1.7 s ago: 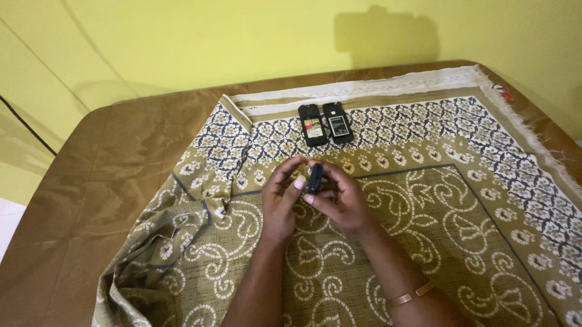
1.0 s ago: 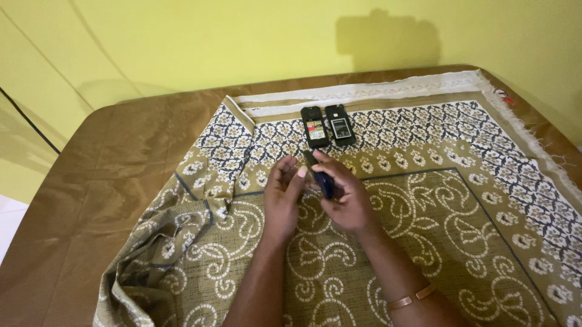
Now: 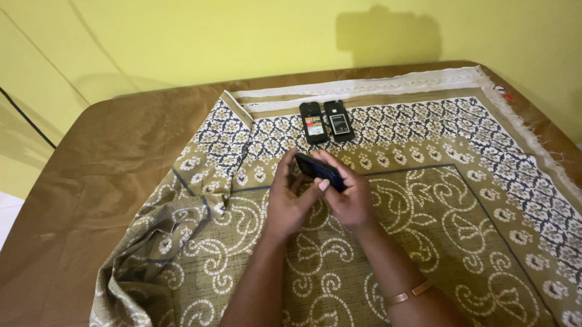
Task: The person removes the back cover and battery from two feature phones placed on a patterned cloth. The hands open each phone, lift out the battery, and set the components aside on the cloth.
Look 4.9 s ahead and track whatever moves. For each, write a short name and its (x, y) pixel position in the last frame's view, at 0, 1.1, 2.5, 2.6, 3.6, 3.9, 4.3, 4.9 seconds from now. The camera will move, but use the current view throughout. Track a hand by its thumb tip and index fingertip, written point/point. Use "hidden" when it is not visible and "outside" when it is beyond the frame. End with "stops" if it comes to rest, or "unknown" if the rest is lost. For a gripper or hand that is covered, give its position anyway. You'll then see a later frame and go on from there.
left hand: (324, 186)/(297, 147) (320, 189)/(275, 141) (323, 196)/(308, 148) (323, 198)/(308, 150) (325, 196)/(312, 161) (325, 194)/(313, 160) (329, 192)/(311, 159) (328, 192)/(307, 157)
right hand: (320, 180)/(323, 151) (335, 187)/(317, 170) (335, 182)/(325, 164) (338, 179)/(327, 163) (339, 180)/(325, 161) (338, 185)/(325, 160) (336, 184)/(322, 160) (339, 182)/(324, 154)

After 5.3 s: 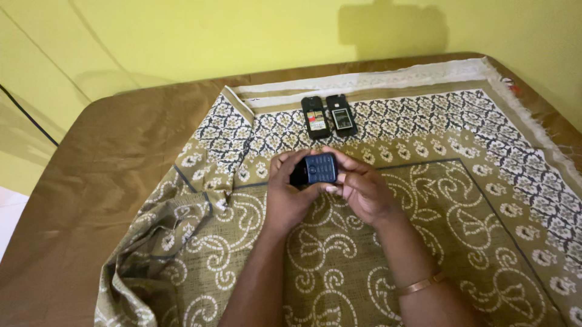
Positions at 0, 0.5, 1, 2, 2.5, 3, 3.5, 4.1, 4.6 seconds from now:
right hand: (341, 176)/(325, 150) (333, 191)/(322, 151) (339, 164)/(320, 151) (337, 174)/(323, 147) stops

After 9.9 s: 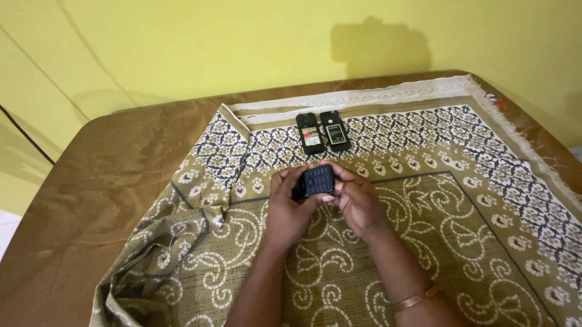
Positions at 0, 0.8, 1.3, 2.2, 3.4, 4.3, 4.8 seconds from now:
dark blue keypad phone: (313, 182) (305, 183) (308, 185) (294, 181) (303, 189) (324, 217) (330, 204)
left hand: (326, 196)/(309, 168) (310, 188)/(302, 170) (302, 185)/(287, 162) (291, 178)/(271, 155) (288, 188)/(289, 160) (319, 200)/(314, 177) (324, 197)/(323, 185)
right hand: (339, 183)/(325, 164) (337, 182)/(318, 162) (320, 198)/(315, 170) (315, 209)/(305, 186) (309, 200)/(311, 172) (319, 183)/(317, 166) (340, 169)/(340, 159)

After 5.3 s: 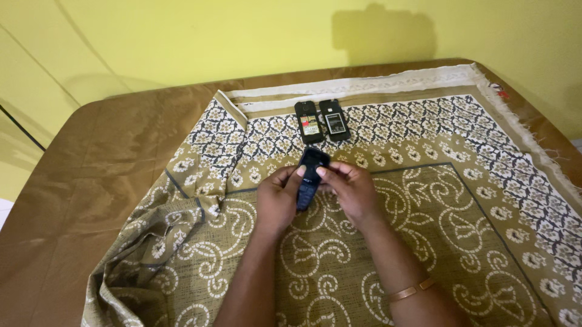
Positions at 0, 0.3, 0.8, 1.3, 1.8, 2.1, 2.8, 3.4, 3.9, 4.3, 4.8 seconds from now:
dark blue keypad phone: (310, 179) (312, 180) (312, 180) (308, 184) (291, 193) (285, 191) (282, 189) (281, 193) (284, 193) (285, 192) (290, 191)
left hand: (302, 173)/(308, 175) (304, 173)/(308, 174) (302, 175)/(307, 175) (302, 176)/(294, 155) (273, 166)/(289, 156) (263, 166)/(284, 156) (258, 164)/(278, 158) (266, 161)/(274, 161) (269, 162)/(272, 161) (274, 160)/(275, 160) (280, 162)/(286, 160)
right hand: (323, 173)/(319, 174) (320, 178)/(319, 175) (320, 177)/(320, 177) (321, 173)/(319, 161) (306, 189)/(295, 178) (299, 204)/(289, 187) (299, 216)/(288, 188) (296, 207)/(281, 183) (302, 214)/(286, 190) (301, 214)/(288, 191) (306, 216)/(292, 198)

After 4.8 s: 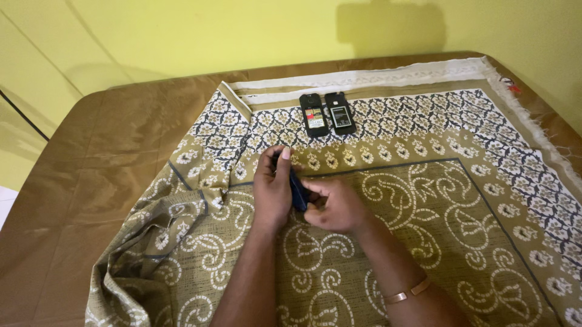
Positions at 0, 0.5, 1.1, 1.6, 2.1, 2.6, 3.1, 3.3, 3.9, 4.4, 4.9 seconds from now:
dark blue keypad phone: (295, 184) (295, 186) (303, 190) (305, 188) (305, 194) stops
left hand: (285, 155)/(291, 153) (287, 160)/(292, 151) (295, 178)/(293, 134) (311, 196)/(300, 141) (313, 198)/(313, 156) (310, 199)/(315, 161) stops
right hand: (310, 211)/(296, 192) (305, 203)/(298, 193) (313, 193)/(302, 171) (317, 185)/(306, 175) (319, 183)/(309, 176) (325, 168)/(309, 162) (316, 182)/(307, 159) (316, 186)/(309, 161) (320, 171)/(307, 162) stops

